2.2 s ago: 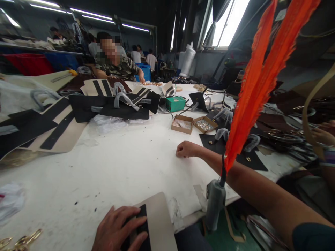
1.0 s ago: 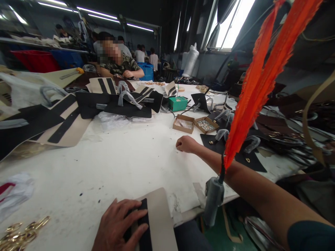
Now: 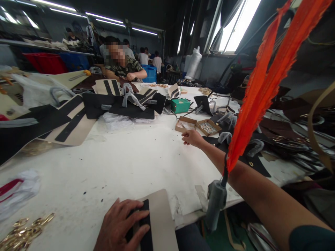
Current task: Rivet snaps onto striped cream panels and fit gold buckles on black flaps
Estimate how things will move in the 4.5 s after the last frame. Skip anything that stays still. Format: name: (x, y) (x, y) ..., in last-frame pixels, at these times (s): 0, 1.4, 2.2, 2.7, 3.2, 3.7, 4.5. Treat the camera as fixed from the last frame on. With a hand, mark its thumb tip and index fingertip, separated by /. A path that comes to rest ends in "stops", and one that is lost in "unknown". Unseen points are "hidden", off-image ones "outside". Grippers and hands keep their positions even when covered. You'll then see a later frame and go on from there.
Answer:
striped cream and black bag panel: (154, 230) (154, 227) (155, 230) (152, 230) (155, 213) (154, 218) (150, 230)
left hand: (146, 225)/(144, 213) (146, 227)/(143, 213) (146, 226)/(143, 213) (146, 237)/(145, 222) (148, 227)/(147, 221) (150, 237)/(147, 222) (148, 241)/(146, 224)
right hand: (184, 141)/(182, 140) (185, 141)/(184, 142) (180, 156)/(183, 157) (177, 161)/(183, 160) (178, 161)/(182, 161) (177, 161)/(183, 160) (181, 154)/(181, 158)

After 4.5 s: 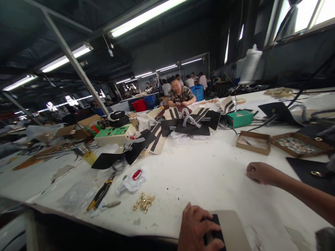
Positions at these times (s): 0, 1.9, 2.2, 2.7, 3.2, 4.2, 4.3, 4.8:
striped cream and black bag panel: (224, 237) outside outside outside outside outside outside outside
gray electric screwdriver with orange strap: (327, 241) (327, 241) (327, 241) (327, 241) (327, 241) outside outside (252, 203)
left hand: (223, 248)/(220, 229) (222, 234)/(223, 225) (224, 234)/(223, 224) stops
right hand: (251, 172)/(251, 176) outside outside (223, 228)/(224, 234) (224, 226)/(228, 234) outside (300, 247)/(309, 247) (217, 203)/(229, 212)

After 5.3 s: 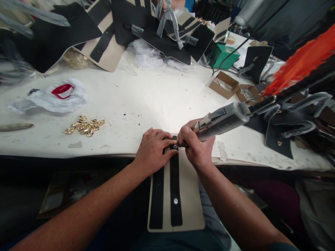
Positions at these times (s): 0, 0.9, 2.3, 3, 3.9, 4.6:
striped cream and black bag panel: (175, 185) (174, 186) (183, 177) (187, 200) (196, 196) (199, 206)
gray electric screwdriver with orange strap: (217, 123) (203, 122) (256, 150) (263, 163) stops
small silver snap fastener: (175, 146) hidden (185, 143) hidden hidden hidden
left hand: (176, 150)/(177, 144) (174, 149)/(173, 147) (183, 147)/(177, 140) (190, 171)/(176, 149) (202, 180)/(185, 159) (197, 173)/(187, 157)
right hand: (182, 126)/(186, 136) (170, 136)/(178, 138) (248, 161)/(252, 148) (193, 220)/(180, 199) (208, 183)/(212, 178) (216, 193)/(209, 177)

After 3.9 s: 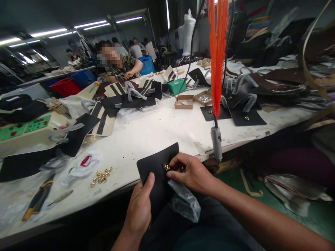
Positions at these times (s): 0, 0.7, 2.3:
striped cream and black bag panel: (161, 185) (163, 190) (157, 178)
left hand: (155, 172)/(154, 166) (154, 170)/(157, 164) (148, 169)/(149, 165)
right hand: (169, 174)/(171, 170) (166, 176)/(166, 170) (174, 171)/(174, 164)

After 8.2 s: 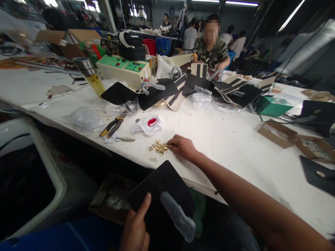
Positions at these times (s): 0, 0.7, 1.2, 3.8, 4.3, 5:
striped cream and black bag panel: (165, 206) (225, 239) outside hidden hidden (320, 247)
gold buckle: (167, 145) (214, 227) (232, 229) outside outside hidden
left hand: (149, 192)/(147, 186) (193, 212)/(183, 197) (217, 232)/(195, 209) outside outside (250, 199)/(239, 192)
right hand: (169, 146)/(167, 145) (219, 236)/(212, 234) (236, 238)/(232, 238) unknown

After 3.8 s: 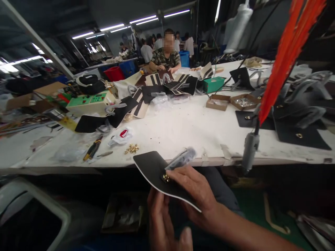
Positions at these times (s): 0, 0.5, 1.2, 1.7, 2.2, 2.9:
striped cream and black bag panel: (165, 181) (175, 193) (186, 173) (188, 175) (191, 180) (193, 183)
gold buckle: (166, 178) (184, 187) hidden hidden hidden hidden
left hand: (179, 212)/(160, 189) (172, 194)/(161, 170) (186, 155)/(185, 155) (186, 151)/(185, 150) (186, 151)/(186, 149) (186, 151)/(182, 140)
right hand: (177, 197)/(168, 174) (193, 191)/(180, 186) (189, 154)/(189, 155) (190, 152)/(190, 153) (190, 151)/(194, 154) (191, 150)/(195, 152)

